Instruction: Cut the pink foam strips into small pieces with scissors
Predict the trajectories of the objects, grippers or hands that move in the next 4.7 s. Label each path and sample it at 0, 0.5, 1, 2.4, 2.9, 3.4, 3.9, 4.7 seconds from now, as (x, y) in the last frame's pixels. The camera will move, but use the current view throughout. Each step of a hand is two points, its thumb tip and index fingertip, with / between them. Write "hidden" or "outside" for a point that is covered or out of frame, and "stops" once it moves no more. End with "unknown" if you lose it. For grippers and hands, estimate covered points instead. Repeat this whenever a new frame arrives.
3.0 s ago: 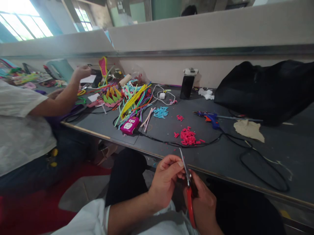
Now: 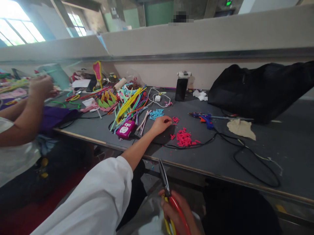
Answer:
red and yellow handled scissors: (168, 195) (180, 198) (192, 202) (192, 155) (192, 156) (192, 155) (192, 156) (193, 158)
small pink foam strip: (173, 137) (173, 137) (172, 136) (180, 135) (179, 135) (180, 135) (178, 134) (177, 134)
left hand: (171, 123)/(173, 123) (167, 133)/(174, 134) (169, 136)/(173, 138) (185, 138)/(182, 140) (184, 138)/(181, 139) (183, 137)/(181, 138) (182, 138)/(180, 139) (180, 136)/(178, 135)

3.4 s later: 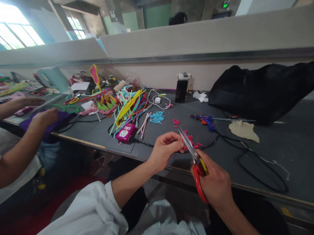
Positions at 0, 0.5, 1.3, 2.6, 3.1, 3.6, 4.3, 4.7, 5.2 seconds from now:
red and yellow handled scissors: (195, 161) (194, 161) (196, 163) (205, 161) (207, 160) (192, 160) stops
small pink foam strip: (184, 143) (182, 142) (182, 141) (194, 162) (194, 154) (181, 139) stops
left hand: (185, 143)/(183, 144) (185, 143)/(182, 144) (182, 142)/(180, 141) (198, 165)/(194, 167) (192, 155)/(192, 156) (181, 140)/(180, 141) (183, 143)/(182, 142) stops
right hand: (196, 164)/(194, 150) (197, 165)/(193, 150) (194, 164)/(193, 154) (199, 161)/(198, 151) (198, 159)/(202, 147) (187, 162)/(192, 150) (192, 162)/(193, 151) stops

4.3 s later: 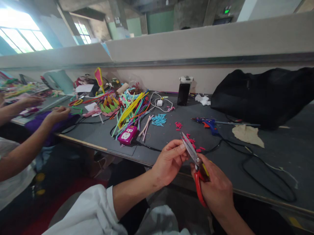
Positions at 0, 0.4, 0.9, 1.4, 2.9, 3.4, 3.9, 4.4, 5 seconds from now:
red and yellow handled scissors: (198, 165) (197, 164) (197, 165) (197, 165) (207, 168) (210, 168) (196, 165) (197, 167) (197, 170)
small pink foam strip: (185, 144) (185, 144) (184, 145) (185, 146) (196, 167) (194, 156) (185, 147) (185, 147) (185, 143)
left hand: (186, 147)/(185, 146) (187, 145)/(185, 146) (185, 145)/(184, 147) (188, 148)/(186, 149) (198, 171)/(195, 171) (193, 158)/(192, 160) (188, 149)/(185, 151) (189, 150)/(187, 151) (190, 152)/(187, 153)

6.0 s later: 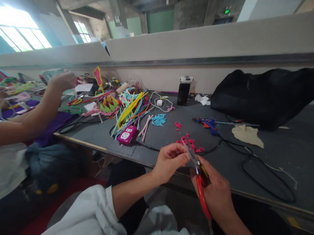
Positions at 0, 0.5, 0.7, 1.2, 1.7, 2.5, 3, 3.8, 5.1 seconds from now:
red and yellow handled scissors: (198, 170) (200, 172) (212, 170) (212, 170) (213, 166) (194, 167) (195, 167) (196, 167) (213, 164)
small pink foam strip: (186, 146) (190, 152) (192, 155) (196, 168) (198, 166) (181, 147) (182, 147) (183, 146) (176, 125)
left hand: (193, 157)/(190, 156) (193, 157)/(188, 158) (194, 157)/(190, 157) (197, 173)/(195, 172) (195, 168)/(197, 170) (186, 148)/(184, 150) (186, 152)/(184, 152) (187, 151)/(185, 153) (175, 126)/(176, 126)
right hand: (194, 170)/(195, 157) (197, 172)/(195, 160) (203, 166)/(205, 156) (202, 167)/(200, 158) (202, 164)/(204, 153) (189, 168)/(194, 154) (190, 168)/(194, 156) (192, 169)/(194, 157) (203, 163)/(198, 156)

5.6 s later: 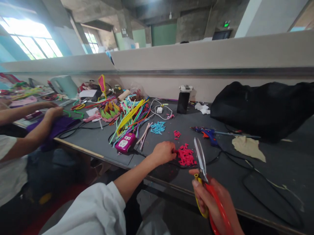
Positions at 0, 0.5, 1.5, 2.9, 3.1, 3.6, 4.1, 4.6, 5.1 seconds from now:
red and yellow handled scissors: (204, 180) (208, 176) (213, 175) (210, 174) (209, 173) (208, 176) (197, 176) stops
small pink foam strip: (176, 152) (183, 160) (194, 174) (188, 170) (177, 156) (180, 153) (179, 157) (182, 159) (180, 159)
left hand: (175, 154)/(175, 154) (181, 160)/(182, 160) (195, 174)/(191, 173) (186, 173)/(192, 175) (177, 158)/(183, 155) (182, 158)/(181, 146) (184, 159)/(182, 148) (187, 164)/(184, 152) (188, 164)/(182, 154)
right hand: (195, 181)/(192, 172) (196, 177)/(196, 167) (196, 174)/(200, 160) (194, 176)/(195, 164) (194, 176)/(195, 163) (193, 179)/(194, 167) (196, 181)/(197, 163) stops

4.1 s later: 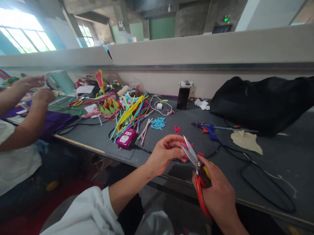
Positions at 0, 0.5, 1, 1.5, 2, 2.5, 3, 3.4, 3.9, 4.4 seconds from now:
red and yellow handled scissors: (198, 168) (198, 169) (198, 169) (199, 171) (209, 173) (210, 173) (210, 174) (195, 176) stops
small pink foam strip: (184, 147) (186, 150) (185, 150) (186, 150) (192, 162) (197, 173) (195, 165) (185, 155) (187, 156) (187, 156)
left hand: (187, 151)/(185, 141) (190, 156)/(186, 145) (190, 155)/(184, 147) (188, 154)/(183, 148) (195, 169)/(192, 158) (200, 179)/(197, 175) (194, 169)/(193, 171) (189, 158)/(186, 158) (192, 161)/(189, 160) (191, 161)/(188, 161)
right hand: (197, 173)/(198, 156) (196, 174)/(197, 157) (199, 174)/(197, 157) (201, 174)/(197, 160) (200, 170)/(205, 159) (202, 170)/(206, 158) (200, 170)/(204, 160) (190, 173)/(193, 160) (189, 175)/(194, 161) (195, 177)/(194, 165)

